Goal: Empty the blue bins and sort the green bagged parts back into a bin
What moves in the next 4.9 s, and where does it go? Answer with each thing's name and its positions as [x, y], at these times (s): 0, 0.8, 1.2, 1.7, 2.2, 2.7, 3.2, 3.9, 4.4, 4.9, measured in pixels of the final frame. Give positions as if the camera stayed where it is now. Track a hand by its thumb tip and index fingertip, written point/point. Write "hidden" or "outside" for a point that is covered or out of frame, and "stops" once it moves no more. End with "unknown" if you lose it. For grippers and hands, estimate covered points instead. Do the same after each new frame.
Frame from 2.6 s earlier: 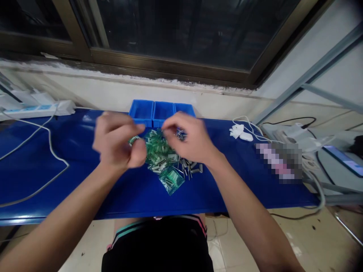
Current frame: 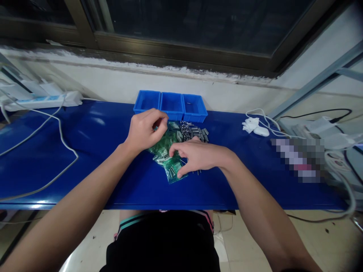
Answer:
green bag of metal parts: [175, 170] [173, 172] [172, 167] [181, 128] [146, 106] [152, 104] stops
green bag of metal parts: [163, 159] [163, 159] [163, 159] [163, 159] [163, 159] [163, 159] [165, 158] [167, 157] [174, 126] [173, 116]
left hand: [165, 119]/[167, 123] [165, 120]/[167, 123] [166, 116]/[168, 123] [179, 129]/[170, 136] [147, 106]/[149, 103] [156, 118]/[155, 108] [159, 116]/[161, 111] [162, 114]/[163, 113] [179, 129]/[171, 128] [173, 118]/[166, 119]
right hand: [175, 177]/[173, 159] [171, 182]/[173, 166] [171, 175]/[173, 162] [172, 137]/[177, 120] [175, 127]/[176, 123] [160, 156]/[156, 141] [161, 147]/[156, 151] [163, 150]/[165, 154] [175, 117]/[177, 117] [177, 117]/[175, 118]

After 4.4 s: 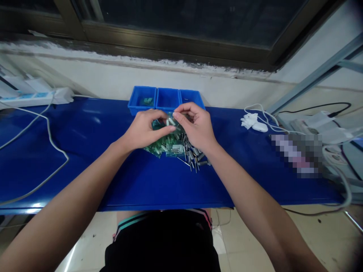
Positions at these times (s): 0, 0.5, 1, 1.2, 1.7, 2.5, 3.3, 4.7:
green bag of metal parts: [170, 122] [169, 112] [143, 99] [145, 101] [148, 101] [148, 101] [148, 101] hidden
green bag of metal parts: hidden hidden hidden hidden [163, 146] [166, 126] [170, 114] [169, 112]
left hand: [176, 126]/[168, 125] [169, 114]/[163, 116] [138, 98]/[141, 95] [141, 107]/[142, 102] [149, 115]/[144, 102] [165, 116]/[167, 117] [174, 119]/[168, 123] [163, 110]/[161, 107]
right hand: [172, 114]/[174, 114] [174, 114]/[172, 114] [156, 157]/[151, 147] [156, 160]/[149, 152] [158, 149]/[158, 148] [175, 119]/[166, 121] [170, 113]/[170, 116] [175, 108]/[175, 99]

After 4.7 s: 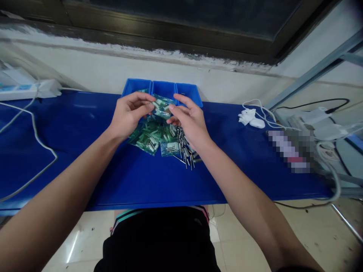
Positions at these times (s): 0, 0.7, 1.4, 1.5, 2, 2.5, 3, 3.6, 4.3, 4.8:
green bag of metal parts: [163, 107] [140, 98] [140, 95] [140, 95] [140, 95] hidden hidden hidden hidden hidden
green bag of metal parts: [152, 139] [152, 139] [152, 139] [154, 140] [152, 138] [155, 131] [164, 113] [161, 112] [158, 111] [157, 111]
left hand: [156, 105]/[154, 101] [138, 96]/[136, 93] [146, 106]/[137, 97] [147, 108]/[138, 98] [147, 104]/[137, 92] [139, 94]/[141, 87] [162, 114]/[159, 111] [161, 112]/[156, 113] [161, 114]/[155, 116] [163, 117]/[154, 121]
right hand: [169, 103]/[170, 93] [165, 115]/[164, 106] [149, 147]/[146, 134] [149, 147]/[146, 134] [151, 141]/[145, 134] [155, 125]/[145, 122] [171, 107]/[167, 99] [159, 118]/[164, 120] [159, 115]/[164, 121] [159, 114]/[166, 119]

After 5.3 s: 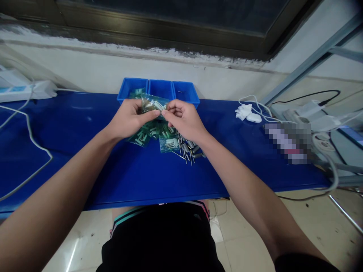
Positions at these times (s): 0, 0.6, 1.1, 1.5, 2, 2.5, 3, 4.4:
green bag of metal parts: [155, 106] [156, 107] [132, 87] [138, 93] [138, 93] [138, 93] [138, 93] hidden
green bag of metal parts: hidden hidden hidden hidden hidden [154, 133] [158, 128] [161, 101]
left hand: [161, 113]/[152, 118] [164, 114]/[156, 112] [140, 90]/[134, 91] [140, 104]/[132, 89] [143, 102]/[136, 88] [146, 100]/[137, 84] [147, 96]/[143, 86] [162, 108]/[158, 112]
right hand: [160, 111]/[167, 117] [164, 115]/[173, 119] [159, 113]/[161, 120] [157, 119]/[156, 124] [146, 149]/[141, 142] [151, 136]/[145, 133] [159, 126]/[150, 128] [161, 103]/[161, 112]

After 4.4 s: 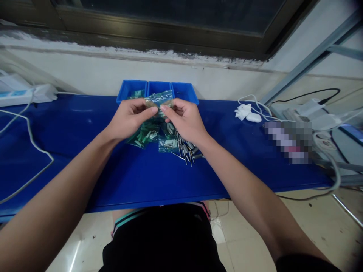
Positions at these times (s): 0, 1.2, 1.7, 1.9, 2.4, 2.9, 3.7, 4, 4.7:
green bag of metal parts: [159, 103] [159, 105] [134, 94] [134, 96] [138, 95] stops
left hand: [160, 110]/[157, 113] [161, 112]/[155, 115] [133, 99]/[129, 97] [126, 96]/[125, 93] [142, 110]/[138, 101] [147, 115]/[143, 100] [151, 114]/[145, 100] [151, 111]/[143, 98] [132, 95]/[131, 94]
right hand: [159, 105]/[160, 114] [157, 109]/[165, 116] [158, 122]/[157, 117] [157, 128]/[155, 124] [156, 132]/[155, 127] [153, 137]/[154, 128] [153, 134]/[157, 132] [145, 141]/[145, 128] [148, 134]/[148, 138]

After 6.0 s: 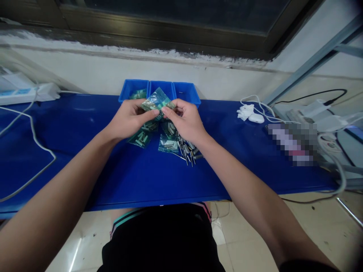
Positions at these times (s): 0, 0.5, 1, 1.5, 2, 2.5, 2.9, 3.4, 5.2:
green bag of metal parts: [157, 103] [159, 102] [144, 86] [138, 95] [138, 95] hidden hidden hidden hidden
green bag of metal parts: hidden hidden [167, 126] [167, 126] [167, 126] [167, 126] [162, 125] [157, 104] [121, 80]
left hand: [163, 112]/[158, 113] [159, 106]/[153, 113] [145, 90]/[138, 97] [141, 103]/[133, 93] [147, 111]/[133, 91] [149, 110]/[143, 95] [149, 109]/[143, 95] [150, 102]/[154, 96] [132, 88]/[127, 79]
right hand: [161, 108]/[164, 115] [161, 107]/[166, 116] [160, 115]/[162, 109] [161, 127]/[164, 122] [158, 127]/[161, 123] [152, 126]/[157, 130] [151, 126]/[157, 129] [156, 112]/[156, 103] [149, 132]/[152, 124]

